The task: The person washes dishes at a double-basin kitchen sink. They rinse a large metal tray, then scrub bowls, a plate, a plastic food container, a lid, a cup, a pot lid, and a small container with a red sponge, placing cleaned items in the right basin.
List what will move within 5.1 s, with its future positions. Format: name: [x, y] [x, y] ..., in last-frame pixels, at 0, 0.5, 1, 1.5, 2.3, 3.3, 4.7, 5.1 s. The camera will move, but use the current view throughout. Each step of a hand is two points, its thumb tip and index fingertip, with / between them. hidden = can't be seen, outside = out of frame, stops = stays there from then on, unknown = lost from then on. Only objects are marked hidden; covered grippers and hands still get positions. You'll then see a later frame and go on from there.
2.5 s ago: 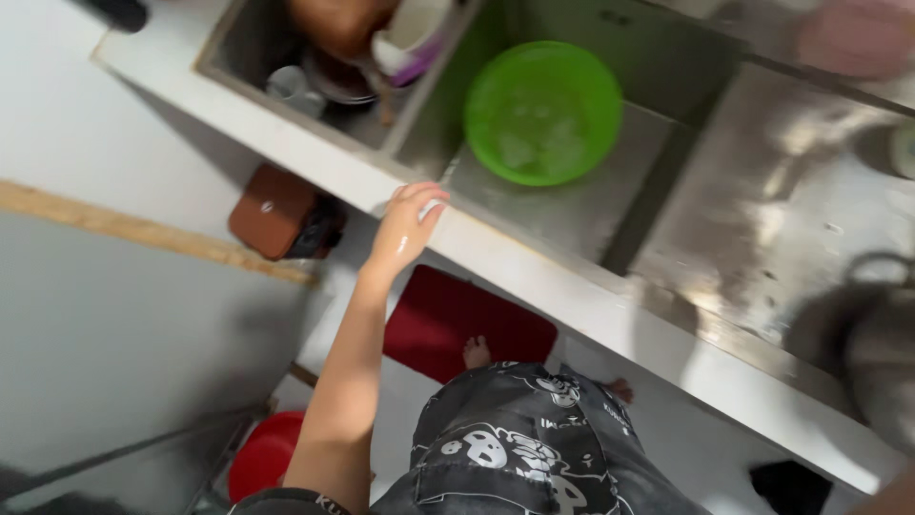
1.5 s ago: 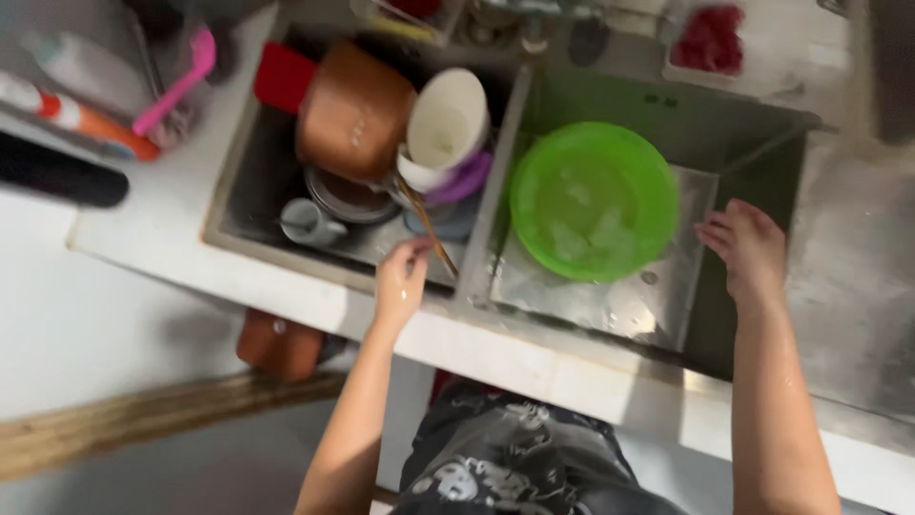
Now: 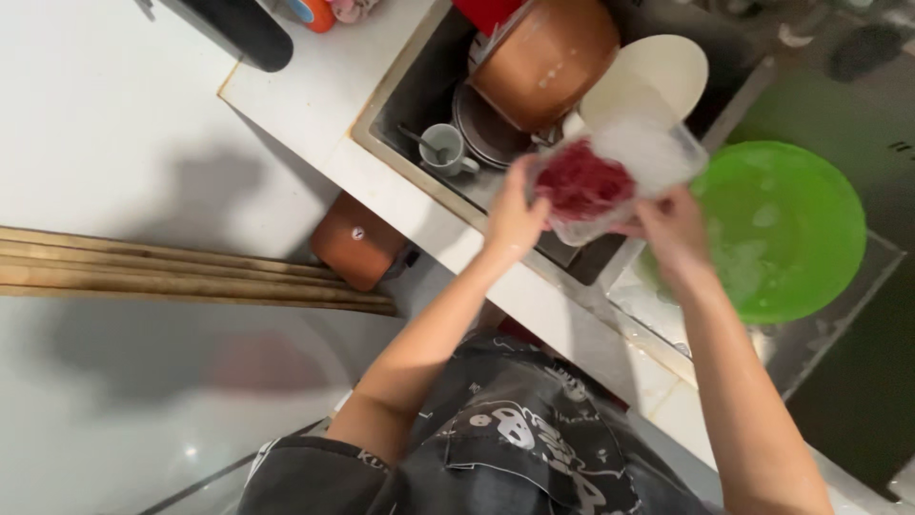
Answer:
clear plastic sponge box: [615, 169] [357, 94] [347, 62] stops
red mesh sponge: [582, 182] [354, 120] [368, 116] [369, 100] [562, 107] [584, 116] [592, 172] [621, 184]
large white bowl: [646, 83] [646, 83] [646, 83] [654, 75] [641, 104] [623, 134] [640, 128] [662, 145]
left hand: [545, 194]/[532, 151] [332, 146]/[306, 113] [368, 136]/[381, 94] [368, 131]/[386, 95] [559, 56]/[575, 62] [600, 61]/[611, 73] [586, 182]/[612, 158] [628, 203]/[631, 161]
right hand: [637, 197]/[637, 187] [554, 206]/[552, 204] [596, 225]/[599, 218] [665, 149]/[663, 132] [673, 116]/[675, 119] [663, 169]/[649, 167] [702, 169]/[681, 158] [730, 182]/[693, 167]

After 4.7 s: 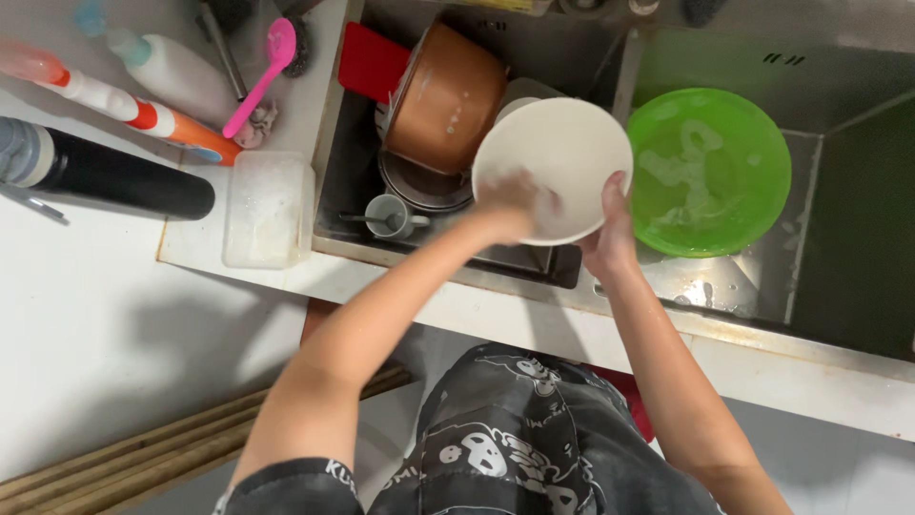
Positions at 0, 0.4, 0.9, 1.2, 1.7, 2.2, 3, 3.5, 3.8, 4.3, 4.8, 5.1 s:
red mesh sponge: [529, 197] [559, 197] [535, 131] [550, 100] [588, 145] [473, 193] [460, 195] [463, 190] [523, 132] [495, 163] [509, 140] [532, 171]
large white bowl: [552, 169] [576, 172] [602, 178] [585, 171] [682, 125] [710, 155] [726, 138] stops
small white bowl: [515, 109] [515, 109] [515, 109] [515, 109] [515, 109] [515, 109] [519, 136] [509, 149] [492, 155] [530, 138] [553, 147] [537, 203]
left hand: [527, 212]/[540, 181] [571, 215]/[557, 177] [549, 154]/[545, 153] [547, 100]/[568, 93] [570, 132]/[585, 122] [461, 176]/[473, 165] [442, 184]/[457, 172] [442, 179]/[457, 167] [541, 135]/[529, 117] [491, 148]/[483, 145] [514, 127]/[519, 122] [554, 156]/[534, 157]
right hand: [620, 174]/[599, 165] [648, 175]/[612, 167] [679, 183]/[662, 171] [607, 214]/[600, 193] [696, 171]/[672, 161] [693, 153]/[717, 170] [536, 160]/[539, 155] [513, 170]/[527, 161] [539, 167]/[526, 156] [572, 150]/[554, 147] [584, 146]/[524, 153] [561, 187]/[536, 182]

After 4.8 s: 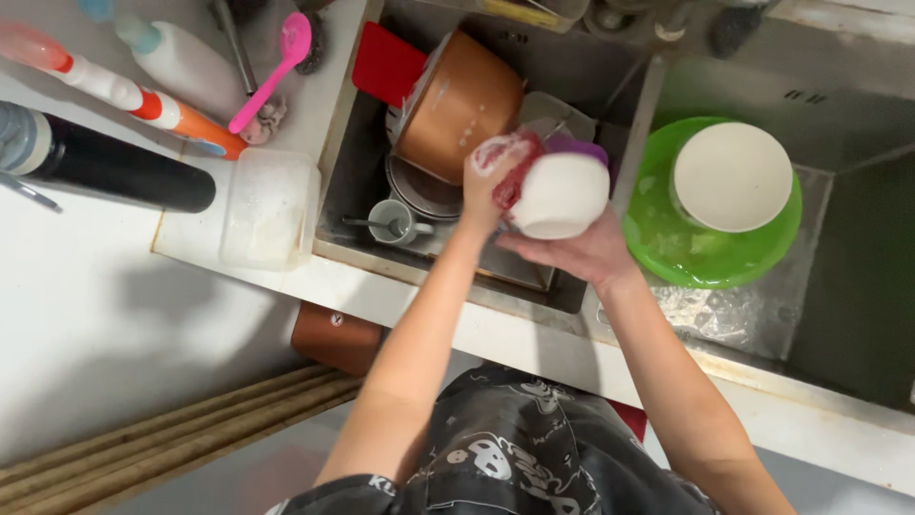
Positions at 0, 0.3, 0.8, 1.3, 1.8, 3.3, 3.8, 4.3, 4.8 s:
red mesh sponge: [516, 169] [536, 200] [582, 190] [619, 239] [518, 195] [464, 195] [535, 155] [526, 149] [511, 211]
small white bowl: [559, 195] [539, 240] [558, 198] [624, 204] [749, 195] [712, 188] stops
purple plastic lid: [579, 150] [579, 150] [579, 150] [579, 150] [579, 150] [552, 169] [555, 206] [564, 198] [540, 217]
left hand: [522, 157]/[526, 152] [559, 188]/[539, 185] [597, 258]/[583, 249] [612, 264]/[624, 248] [535, 210]/[526, 185] [456, 180]/[461, 172] [543, 141]/[543, 118] [532, 125]/[520, 127] [535, 197]/[524, 198]
right hand: [589, 182]/[530, 183] [564, 218]/[539, 208] [621, 179]/[590, 176] [674, 186]/[649, 179] [753, 218]/[800, 192] [570, 202]/[566, 191] [584, 192]/[569, 172] [633, 199]/[603, 189] [598, 188]/[573, 181]

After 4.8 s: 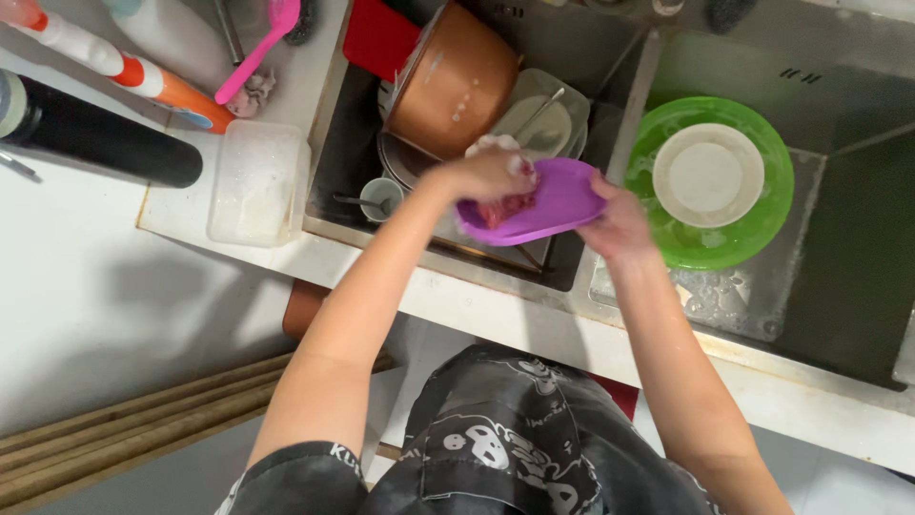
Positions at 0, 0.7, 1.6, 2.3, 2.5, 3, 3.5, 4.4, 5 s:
red mesh sponge: [506, 197] [587, 171] [434, 184] [433, 211] [497, 204] [511, 178] [471, 129] [536, 150] [645, 204]
purple plastic lid: [535, 202] [660, 198] [747, 241] stops
metal spoon: [539, 113] [539, 113] [539, 113] [536, 117] [540, 128] [546, 151] [512, 185] [560, 209] [709, 191]
large metal spoon: hidden hidden hidden [548, 146] [548, 132] [566, 134] [586, 183] [585, 205] [685, 232]
left hand: [530, 182]/[519, 184] [579, 162]/[585, 165] [421, 164]/[427, 155] [412, 189]/[427, 187] [482, 170]/[499, 177] [535, 180]/[530, 172] [492, 109]/[485, 107] [547, 122]/[546, 129] [671, 196]/[668, 203]
right hand: [593, 175]/[568, 168] [728, 202]/[732, 182] [545, 140]/[544, 136] [531, 148]/[518, 143] [533, 153]/[516, 151] [543, 151]/[532, 145] [567, 180]/[568, 194] [569, 216]/[560, 222] [666, 241]/[656, 255]

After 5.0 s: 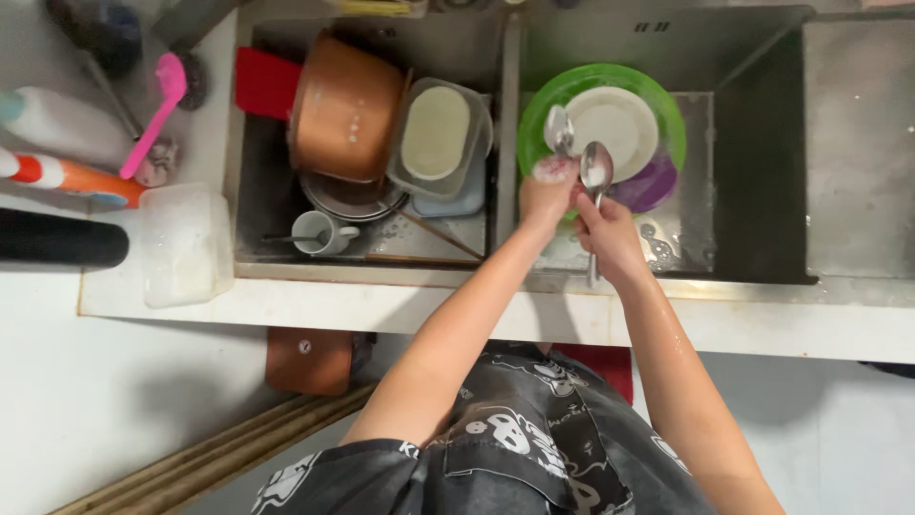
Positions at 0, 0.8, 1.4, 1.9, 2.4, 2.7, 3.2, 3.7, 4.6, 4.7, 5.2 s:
red mesh sponge: [558, 172] [588, 210] [567, 188] [541, 139] [588, 216] [511, 166] [379, 222] [370, 222] [373, 209] [411, 175] [420, 131]
large metal spoon: [595, 186] [600, 195] [590, 210] [604, 171] [570, 169] hidden hidden hidden hidden hidden hidden
white oval plastic tub: [436, 132] [436, 132] [436, 132] [436, 132] [436, 132] [436, 132] [436, 132] [448, 151] [437, 144] [434, 144] [454, 167]
left hand: [576, 158]/[577, 165] [604, 164]/[612, 179] [573, 162]/[574, 165] [541, 104]/[552, 125] [600, 190]/[593, 195] [512, 137]/[520, 158] [353, 186]/[362, 186] [350, 189]/[361, 190] [338, 191]/[372, 180] [383, 166]/[398, 153] [410, 105]/[422, 104]
right hand: [581, 199]/[576, 213] [597, 203]/[589, 209] [600, 216]/[600, 230] [625, 213]/[622, 228] [598, 214]/[596, 207] [583, 180]/[577, 190] [440, 188]/[437, 146] [449, 183]/[463, 187] [452, 132]/[446, 129] [454, 154]/[444, 137] [512, 167]/[496, 158]

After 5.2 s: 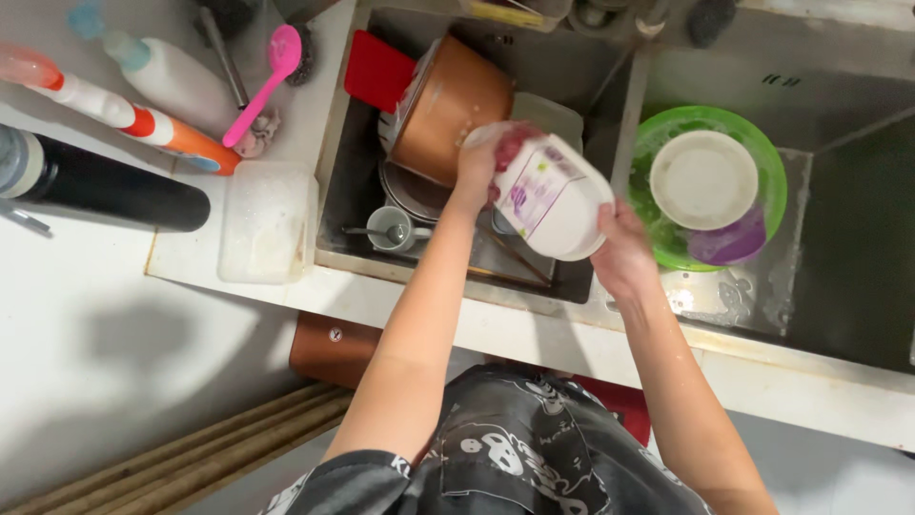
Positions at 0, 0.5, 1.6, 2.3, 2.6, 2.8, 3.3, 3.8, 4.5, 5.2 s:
red mesh sponge: [510, 149] [516, 156] [504, 148] [623, 208] [602, 224] [591, 218] [593, 227] [591, 222] [586, 213] [459, 233]
white oval plastic tub: [553, 196] [553, 188] [541, 206] [610, 206] [592, 211] [600, 216] [585, 205] [577, 192] [670, 122] [703, 188]
left hand: [507, 122]/[518, 122] [542, 179]/[526, 161] [504, 131]/[507, 123] [598, 216]/[611, 187] [627, 260]/[637, 244] [587, 217]/[587, 203] [610, 259]/[612, 253] [608, 221]/[613, 222] [565, 191]/[583, 185] [438, 213]/[457, 204]
right hand: [603, 203]/[584, 190] [594, 191]/[568, 178] [594, 202]/[577, 201] [678, 215]/[667, 203] [665, 214]/[648, 220] [663, 214]/[652, 209] [650, 216]/[632, 214] [642, 190]/[636, 182] [665, 183]/[657, 185] [510, 226]/[518, 212]

